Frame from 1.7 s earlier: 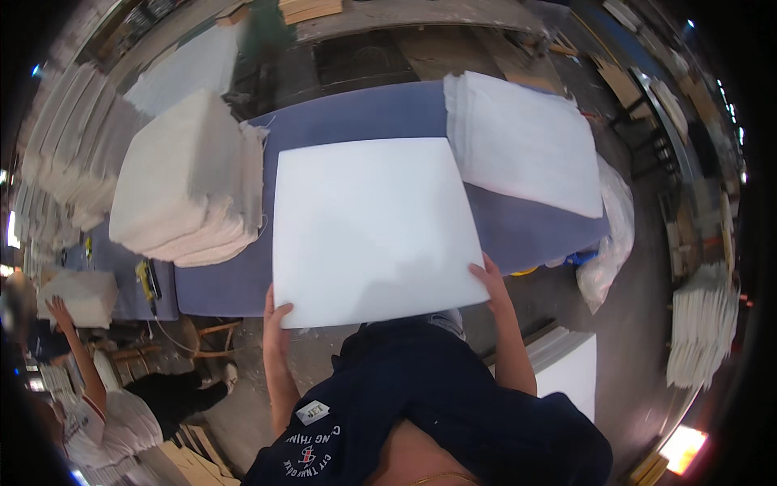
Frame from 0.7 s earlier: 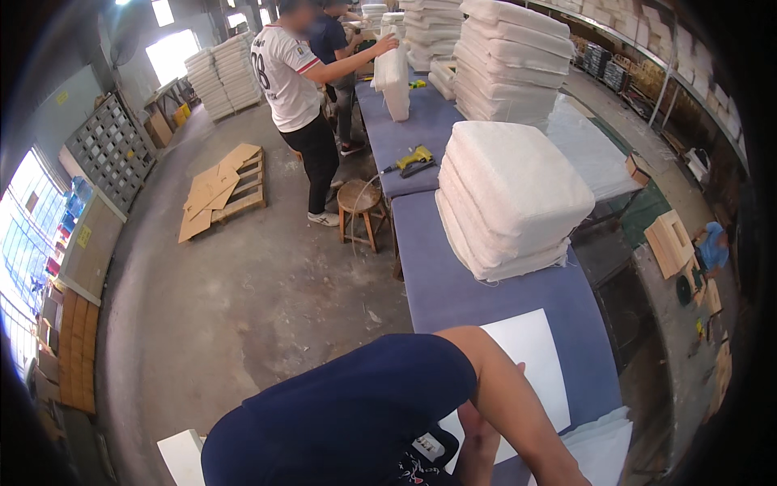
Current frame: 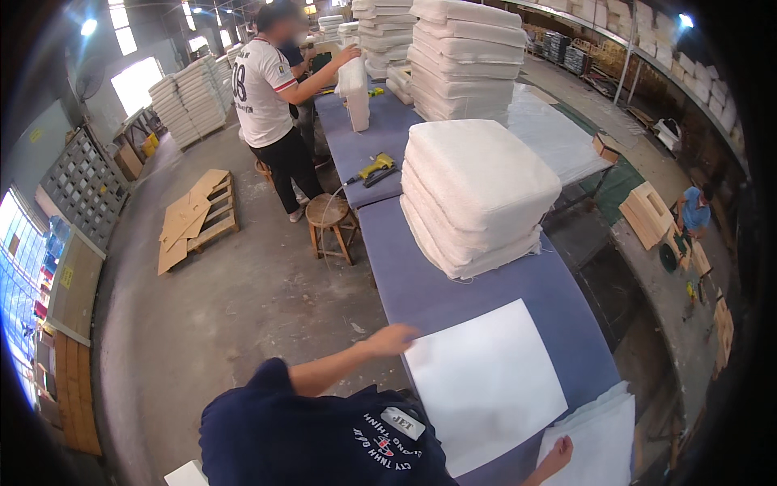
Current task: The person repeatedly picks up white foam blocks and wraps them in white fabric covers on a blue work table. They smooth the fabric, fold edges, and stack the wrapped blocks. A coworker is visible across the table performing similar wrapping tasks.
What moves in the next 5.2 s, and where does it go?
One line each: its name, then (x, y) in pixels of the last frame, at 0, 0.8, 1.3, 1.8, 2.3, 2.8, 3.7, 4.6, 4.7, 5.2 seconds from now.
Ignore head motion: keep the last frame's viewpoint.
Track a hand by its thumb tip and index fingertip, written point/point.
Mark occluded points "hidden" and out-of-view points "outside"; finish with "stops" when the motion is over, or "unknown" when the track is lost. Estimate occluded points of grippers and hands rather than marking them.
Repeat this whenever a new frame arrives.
white batting sheet: (591, 452) (591, 452) (591, 452) (595, 465) (627, 455) (515, 412) (591, 365) (464, 405) (458, 406) (449, 403)
left hand: (419, 345)/(425, 338) (427, 392)/(436, 384) (444, 395)/(453, 388) (426, 391)/(435, 384) (461, 365)/(472, 368) (429, 363)/(439, 358) (531, 266)/(533, 258) (412, 331)/(411, 327) (404, 332)/(404, 328) (393, 338)/(391, 334)
right hand: (559, 437)/(567, 435) (551, 451)/(558, 457) (561, 448)/(567, 448) outside (555, 407)/(556, 398) (523, 457)/(528, 452) (606, 431)/(612, 425) (463, 480)/(469, 480) (460, 479)/(465, 479) (442, 478)/(443, 479)

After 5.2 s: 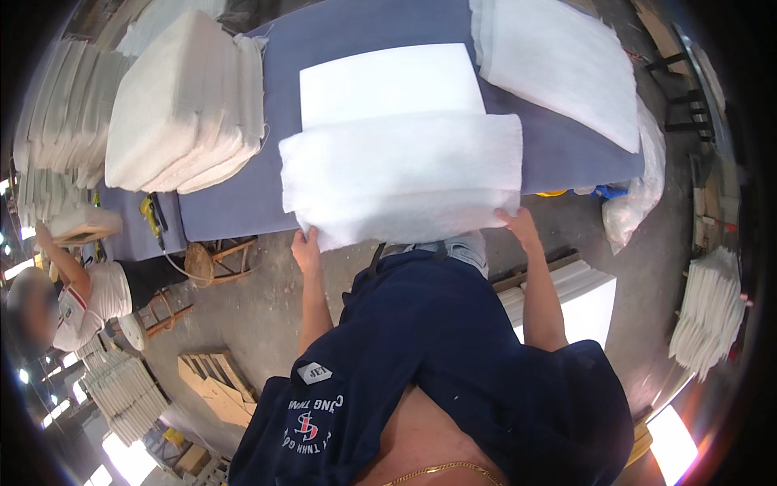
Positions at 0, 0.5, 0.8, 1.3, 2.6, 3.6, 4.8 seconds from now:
white batting sheet: (403, 179) (402, 175) (404, 176) (394, 138) (396, 131) (400, 129) (411, 126)
left hand: (313, 227)/(310, 227) (288, 204)/(266, 205) (286, 193)/(273, 185) (262, 72)/(256, 64) (293, 137)/(279, 132) (382, 222)/(384, 221) (286, 210)/(304, 195)
right hand: (497, 208)/(501, 205) (533, 178)/(536, 171) (514, 178)/(521, 188) (508, 45)/(502, 42) (509, 99)/(522, 95) (464, 220)/(465, 213) (505, 234)/(505, 228)

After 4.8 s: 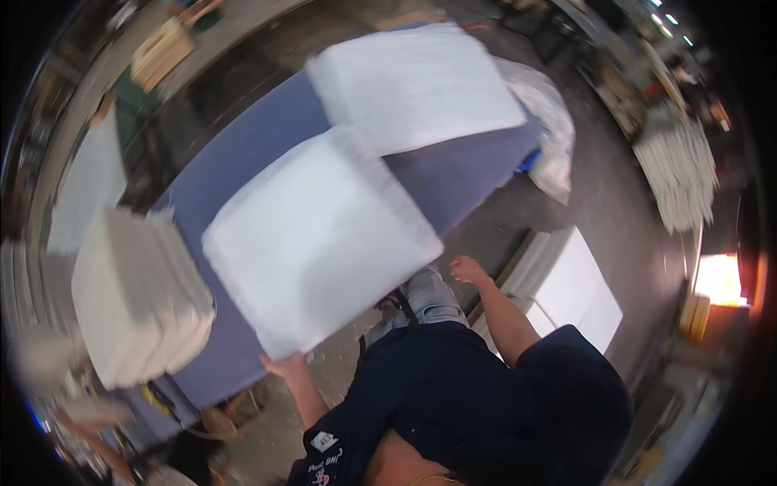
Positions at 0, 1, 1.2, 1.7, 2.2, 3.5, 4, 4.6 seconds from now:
white batting sheet: (321, 241) (341, 294) stops
cream fabric cushion cover: hidden hidden hidden hidden hidden (561, 136) (551, 28) (447, 270)
left hand: (261, 353)/(269, 332) (491, 223)/(486, 220) (510, 185)/(508, 186) (527, 118)/(525, 112) (528, 119)/(522, 116) (555, 124)/(552, 124) (471, 345)/(458, 345) (444, 326)/(436, 301)
right hand: (452, 272)/(451, 267) (533, 283)/(529, 288) (516, 287)/(514, 290) (530, 182)/(527, 183) (504, 174)/(501, 174) (551, 102)/(553, 92) (559, 36)/(543, 7) (456, 137)/(421, 161)

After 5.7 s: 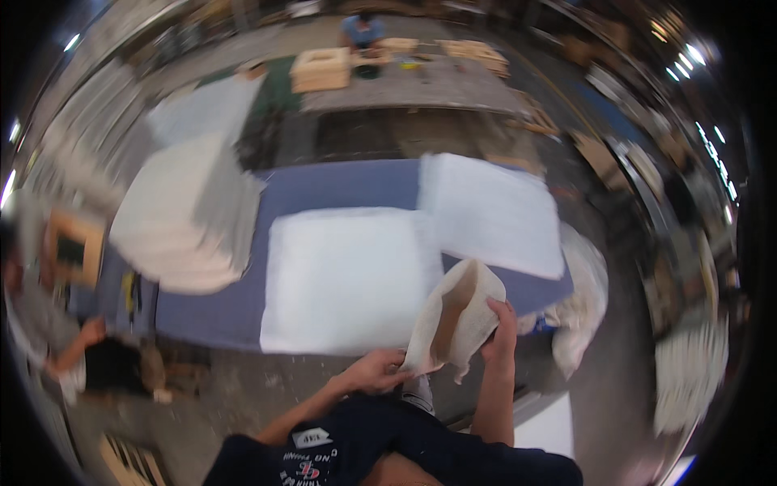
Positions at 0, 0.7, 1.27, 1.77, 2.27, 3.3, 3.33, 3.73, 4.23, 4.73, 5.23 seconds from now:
cream fabric cushion cover: (455, 318) (343, 272) (343, 270) (326, 279) (329, 286) (353, 154) (350, 146) (330, 255) (347, 287) (352, 291) (345, 290)
left hand: (407, 375)/(402, 370) (295, 298)/(301, 289) (330, 373)/(334, 370) (262, 299)/(289, 278) (289, 302)/(302, 290) (218, 139)/(238, 131) (207, 131)/(230, 121) (213, 263)/(228, 253) (260, 329)/(269, 327) (270, 336)/(279, 344) (263, 344)/(268, 352)
right hand: (487, 298)/(482, 287) (408, 299)/(401, 297) (386, 308)/(381, 301) (422, 303)/(408, 293) (416, 307)/(403, 293) (496, 162)/(478, 149) (501, 156)/(482, 143) (445, 258)/(433, 251) (438, 312)/(432, 309) (439, 320)/(437, 321) (432, 323)/(432, 335)

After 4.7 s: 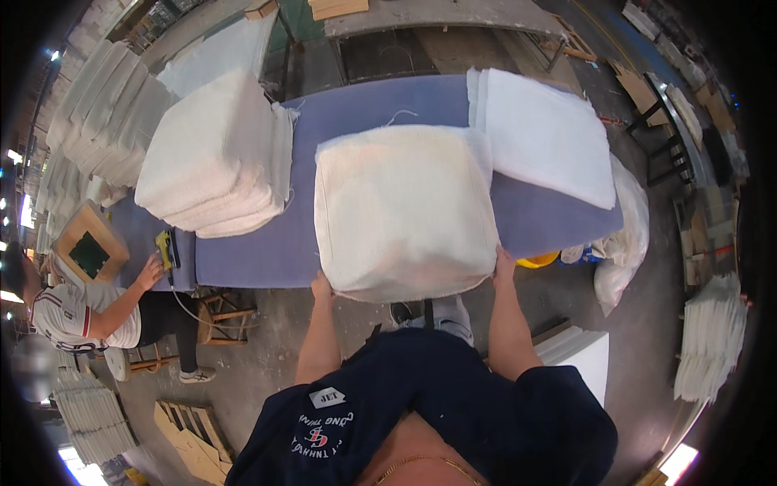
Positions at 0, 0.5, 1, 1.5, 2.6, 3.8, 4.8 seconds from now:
cream fabric cushion cover: (407, 213) (398, 211) (398, 204) (396, 207) (405, 184) (396, 183) (399, 196)
left hand: (319, 267)/(329, 274) (313, 277)/(319, 284) (307, 203)/(311, 210) (316, 166)/(325, 188) (337, 147)/(331, 166) (346, 139)/(343, 141) (404, 143)/(400, 137)
right hand: (497, 244)/(493, 245) (489, 247)/(489, 260) (494, 195)/(486, 199) (457, 137)/(450, 145) (460, 121)/(465, 136) (440, 125)/(447, 129) (409, 139)/(412, 140)

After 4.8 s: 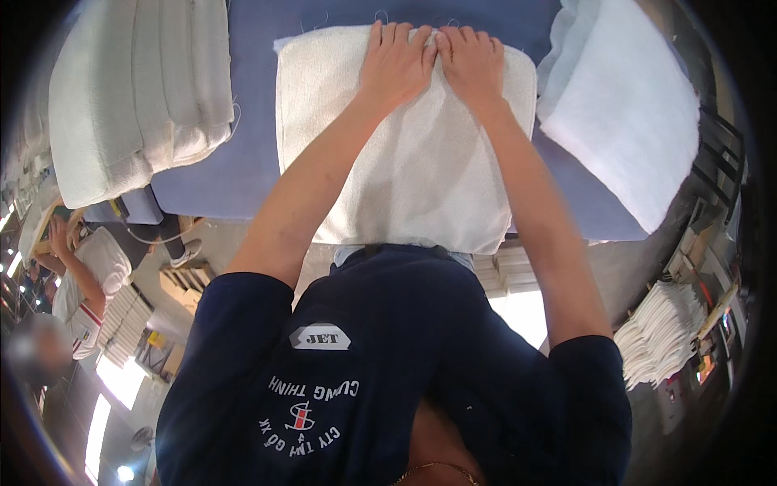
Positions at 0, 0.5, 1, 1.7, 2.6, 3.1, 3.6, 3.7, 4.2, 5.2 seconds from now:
cream fabric cushion cover: (404, 140) (402, 137) (409, 139) (409, 145) (406, 165) (398, 150) (386, 173) (379, 173) (398, 177) (391, 184)
left hand: (432, 46)/(426, 28) (376, 34)/(363, 22) (327, 32)/(323, 29) (293, 157)/(266, 150) (287, 159)/(268, 147) (290, 171)/(275, 157) (293, 203)/(303, 195) (293, 202)/(306, 195) (335, 216)/(352, 210) (316, 229)/(323, 222)
right hand: (442, 38)/(447, 35) (488, 33)/(494, 41) (516, 49)/(523, 49) (495, 206)/(503, 194) (483, 247)/(470, 233) (477, 221)/(477, 216) (526, 204)/(537, 198) (499, 181)/(511, 171) (408, 151)/(411, 134) (405, 161)/(401, 147)

